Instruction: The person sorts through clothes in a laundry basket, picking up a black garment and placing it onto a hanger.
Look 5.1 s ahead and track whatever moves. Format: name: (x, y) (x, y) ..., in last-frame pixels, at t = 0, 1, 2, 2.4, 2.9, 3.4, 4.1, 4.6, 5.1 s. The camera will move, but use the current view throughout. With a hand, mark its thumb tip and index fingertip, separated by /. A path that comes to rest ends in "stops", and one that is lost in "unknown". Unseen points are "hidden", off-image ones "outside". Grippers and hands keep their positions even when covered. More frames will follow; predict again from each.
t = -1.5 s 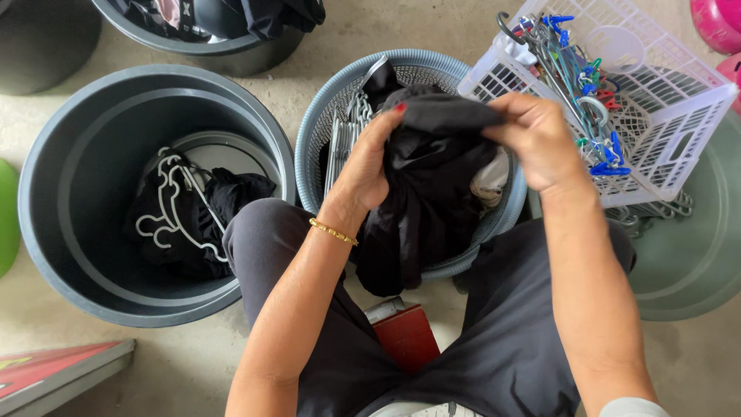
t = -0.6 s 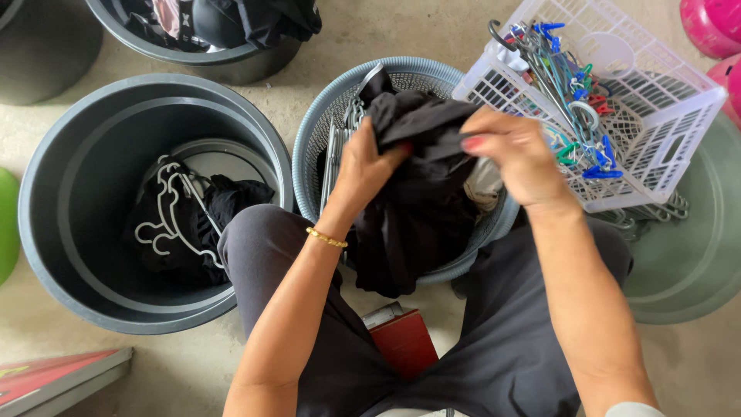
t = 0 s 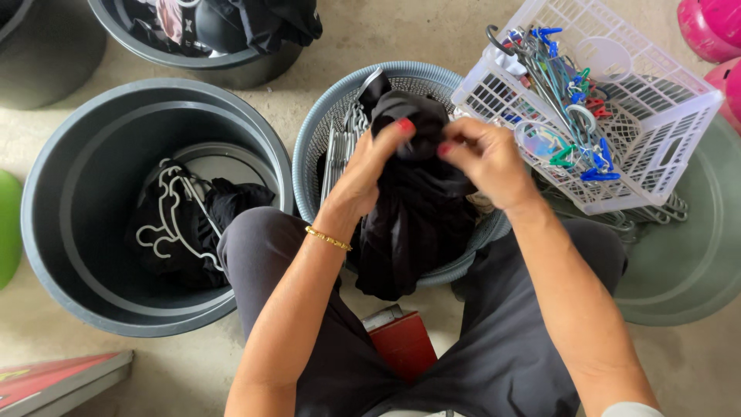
black garment: (415, 195) (422, 183) (411, 199) (415, 197) (414, 202) (423, 222) (423, 223) (430, 223) (429, 231)
left hand: (405, 131)/(410, 121) (431, 142)/(417, 107) (414, 147)/(398, 146) (387, 134)/(389, 125) (413, 150)/(403, 129) (448, 162)/(425, 140) (418, 155)/(405, 153) (438, 175)/(428, 157) (427, 151)/(425, 154)
right hand: (441, 144)/(444, 133) (475, 155)/(467, 134) (452, 142)/(469, 100) (452, 140)/(457, 108) (452, 127)/(450, 121) (462, 140)/(465, 125) (451, 149)/(451, 136) (464, 147)/(460, 127) (442, 163)/(453, 148)

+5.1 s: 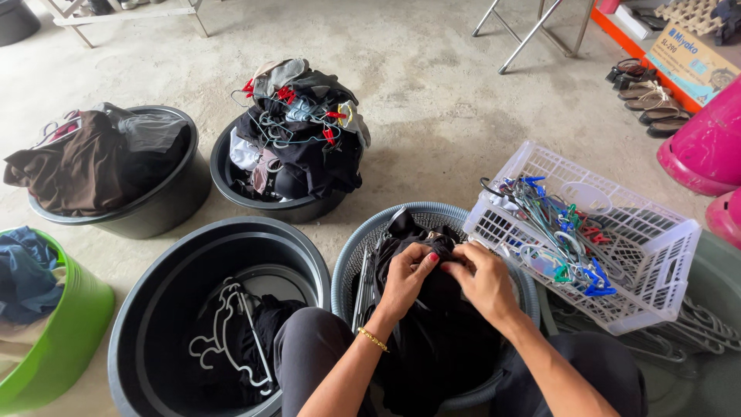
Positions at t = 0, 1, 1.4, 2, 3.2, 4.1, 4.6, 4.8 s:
black garment: (442, 324) (437, 324) (437, 317) (434, 317) (437, 305) (438, 300) (430, 279) (433, 274)
left hand: (435, 257)/(435, 260) (440, 255)/(440, 254) (443, 262)/(445, 257) (428, 241)/(425, 237) (419, 236)/(411, 227) (441, 258)/(445, 252) (401, 222)/(398, 233) (412, 226)/(410, 236)
right hand: (448, 266)/(456, 255) (460, 259)/(473, 250) (467, 258)/(467, 245) (467, 251)/(470, 247) (487, 231)/(484, 229) (461, 246)/(460, 240) (501, 221)/(504, 218) (482, 233)/(484, 229)

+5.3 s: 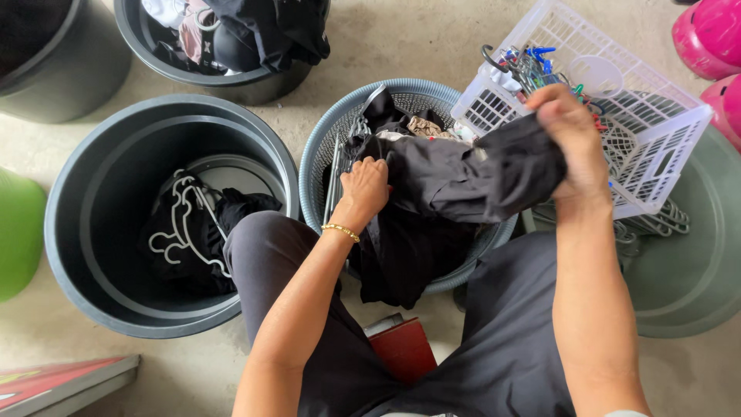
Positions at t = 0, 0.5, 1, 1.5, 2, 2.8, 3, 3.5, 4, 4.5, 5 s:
black garment: (446, 197) (443, 202) (477, 199) (421, 214) (473, 174) (491, 184) (481, 175) (455, 211) (430, 217) (414, 223) (440, 217)
left hand: (388, 187)/(380, 173) (387, 171)/(388, 125) (418, 183)/(429, 145) (402, 129)/(403, 130) (406, 162)/(414, 145) (417, 206)/(418, 175) (390, 171)/(389, 151) (420, 164)/(431, 165) (410, 167)/(426, 162) (396, 147)/(396, 149) (417, 180)/(431, 169)
right hand: (542, 118)/(526, 124) (494, 150)/(475, 135) (572, 109)/(548, 113) (447, 196)/(436, 153) (536, 135)/(531, 111) (555, 107)/(558, 100) (540, 124)/(558, 110) (469, 183)/(452, 160) (448, 179)/(438, 167) (478, 246)/(458, 225) (483, 138)/(473, 136)

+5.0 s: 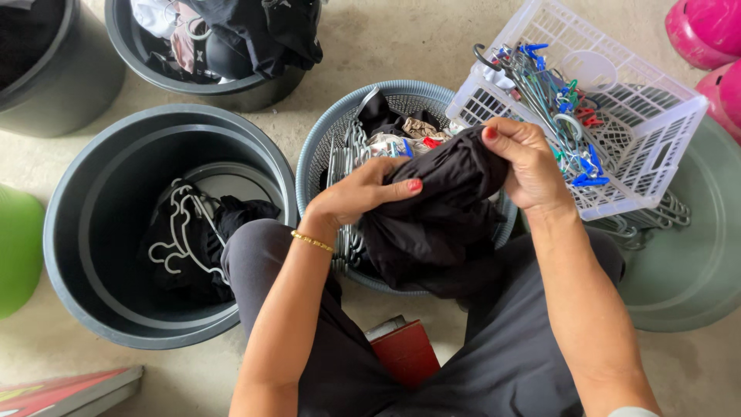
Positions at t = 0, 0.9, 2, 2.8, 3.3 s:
black garment: (438, 214) (419, 211) (415, 211) (418, 194) (416, 214)
left hand: (414, 177)/(428, 165) (391, 136)/(407, 139) (402, 143)/(414, 150) (391, 149)/(383, 135) (415, 154)/(408, 139)
right hand: (480, 133)/(470, 130) (463, 167)/(462, 148) (450, 155)/(450, 147) (493, 128)/(496, 118) (460, 154)/(461, 150)

